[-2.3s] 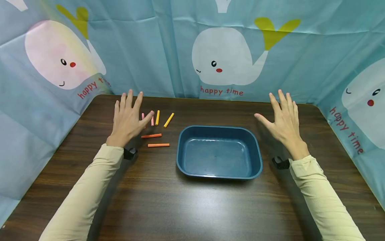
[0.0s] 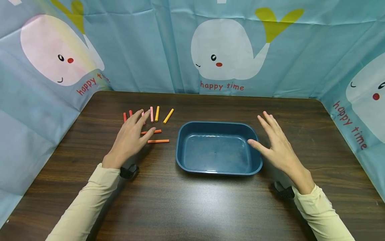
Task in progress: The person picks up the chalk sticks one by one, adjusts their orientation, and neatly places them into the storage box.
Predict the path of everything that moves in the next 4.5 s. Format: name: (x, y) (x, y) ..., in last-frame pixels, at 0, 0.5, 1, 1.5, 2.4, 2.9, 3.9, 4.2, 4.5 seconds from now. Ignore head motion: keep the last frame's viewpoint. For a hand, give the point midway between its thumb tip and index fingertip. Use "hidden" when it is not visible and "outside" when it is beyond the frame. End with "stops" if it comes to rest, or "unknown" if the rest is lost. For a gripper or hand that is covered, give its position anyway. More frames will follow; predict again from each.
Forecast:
orange chalk stick: (158, 141) (158, 141) (158, 141) (158, 141) (159, 141) (159, 141) (164, 136) (165, 135) (169, 134)
left hand: (147, 121) (150, 127) (153, 133) (155, 137) (155, 143) (154, 143) (159, 137) (160, 135) (166, 133)
right hand: (251, 128) (246, 135) (242, 139) stops

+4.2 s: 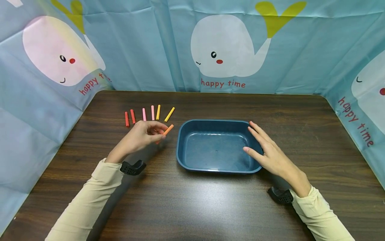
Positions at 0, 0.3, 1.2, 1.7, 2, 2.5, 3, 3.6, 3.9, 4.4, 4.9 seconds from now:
orange chalk stick: (165, 133) (169, 132) (189, 132) (198, 132) (205, 133) (214, 132) (220, 133) (230, 139) (234, 142) (236, 145) (247, 150)
left hand: (161, 134) (166, 132) (187, 130) (197, 132) (204, 132) (214, 131) (219, 132) (229, 136) (233, 139) (235, 141) (239, 141)

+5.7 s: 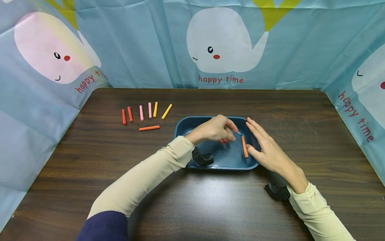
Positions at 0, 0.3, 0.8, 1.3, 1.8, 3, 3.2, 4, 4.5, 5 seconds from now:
left hand: (234, 137) (231, 136) (225, 131) (214, 126) (199, 121) (163, 121) (160, 121) (150, 125) stops

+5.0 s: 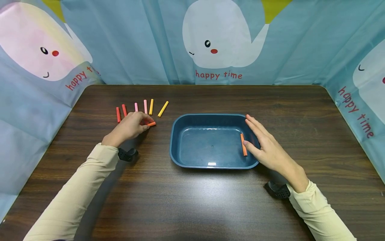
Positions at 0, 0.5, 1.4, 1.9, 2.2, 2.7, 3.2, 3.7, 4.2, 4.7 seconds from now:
orange chalk stick: (148, 125) (150, 123) (165, 120) (175, 121) (182, 122) (192, 124) (203, 128) (212, 131) (221, 136) (225, 138)
left hand: (146, 126) (148, 122) (164, 118) (176, 118) (183, 119) (193, 121) (203, 124) (213, 126) (222, 131) (227, 132)

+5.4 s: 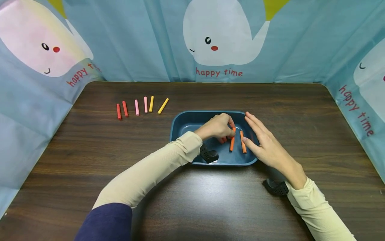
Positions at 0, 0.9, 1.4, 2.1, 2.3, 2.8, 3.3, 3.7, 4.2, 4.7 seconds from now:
left hand: (232, 132) (220, 118) (204, 107) (180, 99) (174, 99) (166, 101) (161, 102) stops

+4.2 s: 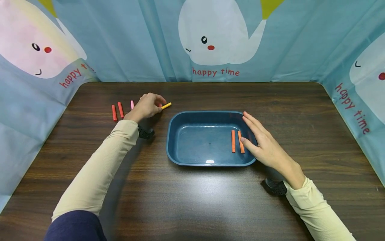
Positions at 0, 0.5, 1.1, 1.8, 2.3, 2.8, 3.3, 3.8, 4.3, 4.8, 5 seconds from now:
yellow chalk stick: (163, 108) (163, 106) (169, 102) (183, 105) (191, 111) (202, 118) (212, 125) (219, 131) (223, 134) (224, 138) (226, 139)
left hand: (158, 106) (158, 105) (166, 101) (180, 103) (190, 108) (202, 115) (213, 122) (220, 127) (224, 129) (226, 132) (226, 133)

